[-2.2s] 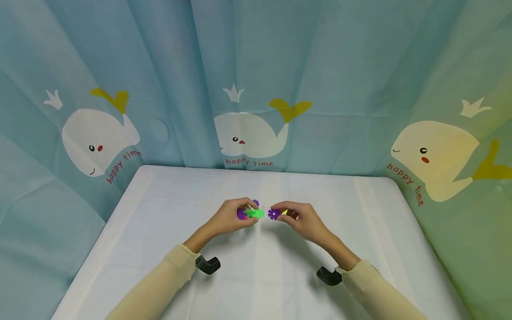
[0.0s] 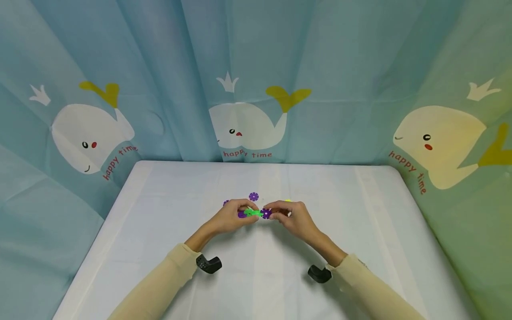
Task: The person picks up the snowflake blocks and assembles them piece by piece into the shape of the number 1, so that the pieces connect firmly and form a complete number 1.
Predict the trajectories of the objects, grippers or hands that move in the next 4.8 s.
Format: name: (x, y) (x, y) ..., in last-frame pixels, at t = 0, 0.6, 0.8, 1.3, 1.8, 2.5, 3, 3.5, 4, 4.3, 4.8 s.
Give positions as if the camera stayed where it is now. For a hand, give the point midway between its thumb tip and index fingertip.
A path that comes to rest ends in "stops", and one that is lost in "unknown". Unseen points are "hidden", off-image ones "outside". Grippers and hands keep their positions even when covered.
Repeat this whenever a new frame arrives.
green and purple snowflake block chain: (250, 212) (249, 211) (249, 211) (248, 214) (246, 216) (232, 215) (217, 215) (217, 216) (220, 216) (223, 215) (226, 214)
purple snowflake block: (266, 212) (265, 211) (265, 211) (264, 212) (262, 214) (247, 212) (231, 212) (232, 214) (234, 215) (237, 214) (240, 212)
left hand: (268, 216) (267, 215) (267, 214) (269, 212) (270, 217) (255, 215) (241, 214) (241, 216) (244, 217) (246, 216) (249, 215)
right hand: (277, 213) (276, 212) (276, 211) (278, 212) (275, 216) (291, 210) (307, 208) (301, 204) stops

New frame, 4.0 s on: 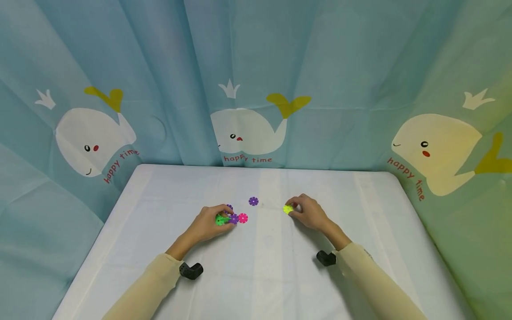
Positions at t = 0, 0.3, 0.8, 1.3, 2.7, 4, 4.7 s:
green and purple snowflake block chain: (220, 220) (223, 219) (226, 218) (231, 216) (242, 210) (244, 213) (245, 213)
purple snowflake block: (234, 219) (236, 218) (239, 216) (244, 215) (255, 208) (257, 211) (258, 213)
yellow snowflake block: (288, 209) (288, 209) (289, 210) (290, 207) (273, 208) (265, 212) (266, 214)
left hand: (244, 221) (246, 220) (249, 219) (254, 217) (265, 210) (267, 214) (269, 216)
right hand: (298, 209) (298, 210) (298, 211) (301, 207) (284, 207) (276, 212) (276, 213)

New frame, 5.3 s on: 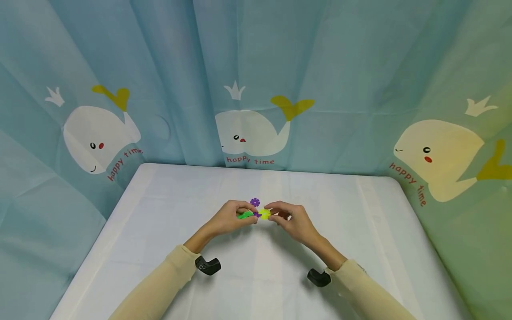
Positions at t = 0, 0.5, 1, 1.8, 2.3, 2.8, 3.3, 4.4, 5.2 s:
green and purple snowflake block chain: (246, 214) (248, 217) (248, 220) (244, 223) (227, 220) (210, 219) (208, 218) (210, 218) (214, 217)
purple snowflake block: (257, 214) (258, 216) (257, 219) (251, 222) (233, 219) (216, 218) (213, 218) (217, 217) (220, 216)
yellow snowflake block: (265, 213) (266, 216) (265, 219) (259, 222) (240, 219) (224, 217) (221, 217) (224, 216) (228, 215)
left hand: (267, 218) (270, 214) (269, 219) (267, 225) (249, 222) (234, 220) (231, 220) (234, 219) (237, 217)
right hand: (276, 214) (279, 216) (278, 219) (272, 223) (280, 222) (276, 220) (257, 218) (254, 221) (261, 216)

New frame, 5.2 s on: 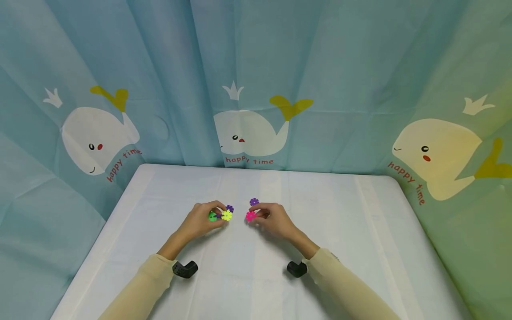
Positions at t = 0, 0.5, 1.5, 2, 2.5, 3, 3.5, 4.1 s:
green and purple snowflake block chain: (213, 217) (225, 213) (240, 209) (240, 211) (239, 211) stops
purple snowflake block: (219, 216) (231, 212) (247, 209) (247, 211) (247, 212) stops
yellow snowflake block: (227, 215) (239, 212) (256, 210) (256, 212) (256, 213) (255, 213) stops
pink snowflake block: (250, 216) (264, 210) (267, 210) (266, 212) (265, 213) (264, 214) (264, 217) (264, 219)
left hand: (237, 217) (249, 214) (265, 212) (266, 214) (265, 215) (265, 216) stops
right hand: (261, 216) (275, 211) (278, 213) (276, 213) stops

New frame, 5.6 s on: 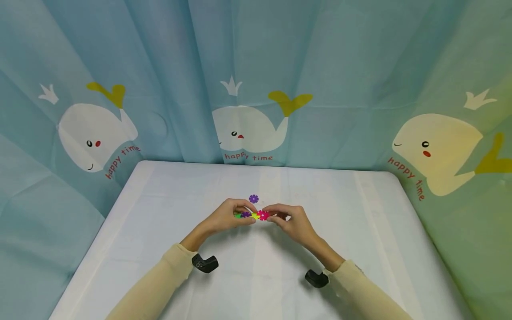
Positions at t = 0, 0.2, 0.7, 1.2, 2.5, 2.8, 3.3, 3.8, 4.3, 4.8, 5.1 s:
green and purple snowflake block chain: (238, 215) (237, 216) (238, 218) (240, 220) (213, 216) (205, 218) (202, 219) (204, 220) (207, 221) (209, 218) (210, 217)
purple snowflake block: (246, 214) (245, 215) (245, 216) (245, 219) (216, 216) (208, 218) (205, 219) (208, 220) (210, 221) (212, 218) (213, 216)
yellow snowflake block: (255, 215) (255, 216) (253, 218) (252, 220) (222, 216) (214, 217) (211, 219) (214, 220) (216, 222) (217, 217) (220, 216)
pink snowflake block: (263, 215) (263, 216) (262, 216) (261, 219) (230, 215) (222, 215) (219, 217) (222, 219) (224, 222) (225, 217) (228, 215)
left hand: (266, 218) (266, 218) (266, 216) (267, 221) (240, 218) (231, 219) (228, 220) (232, 222) (234, 224) (236, 220) (237, 218)
right hand: (275, 215) (274, 216) (275, 216) (273, 219) (288, 220) (286, 219) (271, 204) (265, 199) stops

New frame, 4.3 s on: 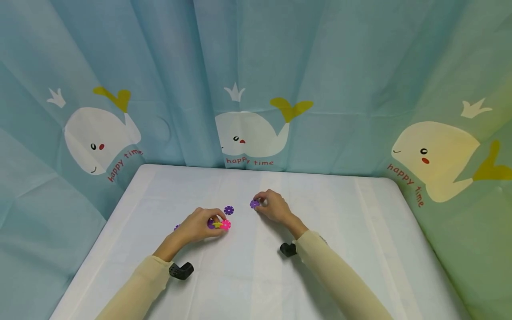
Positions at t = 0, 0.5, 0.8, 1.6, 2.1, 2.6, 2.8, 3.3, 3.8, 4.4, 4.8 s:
green and purple snowflake block chain: (208, 224) (210, 221) (211, 220) (215, 210) (222, 210) (230, 208) (233, 208) stops
purple snowflake block: (211, 224) (213, 221) (215, 219) (219, 209) (225, 209) (233, 207) (236, 207) stops
yellow snowflake block: (218, 225) (219, 220) (221, 219) (226, 208) (231, 208) (239, 207) (242, 207) (244, 208) stops
pink snowflake block: (226, 225) (227, 220) (229, 218) (235, 207) (239, 207) (248, 208) (251, 208) (254, 209) stops
purple snowflake block: (254, 204) (253, 204) (255, 205) (268, 208) (271, 208) (267, 208) (265, 207) stops
left hand: (235, 228) (237, 223) (238, 221) (244, 210) (249, 211) (257, 212) (260, 211) (263, 213) stops
right hand: (264, 205) (263, 205) (264, 206) (278, 209) (282, 209) (278, 209) stops

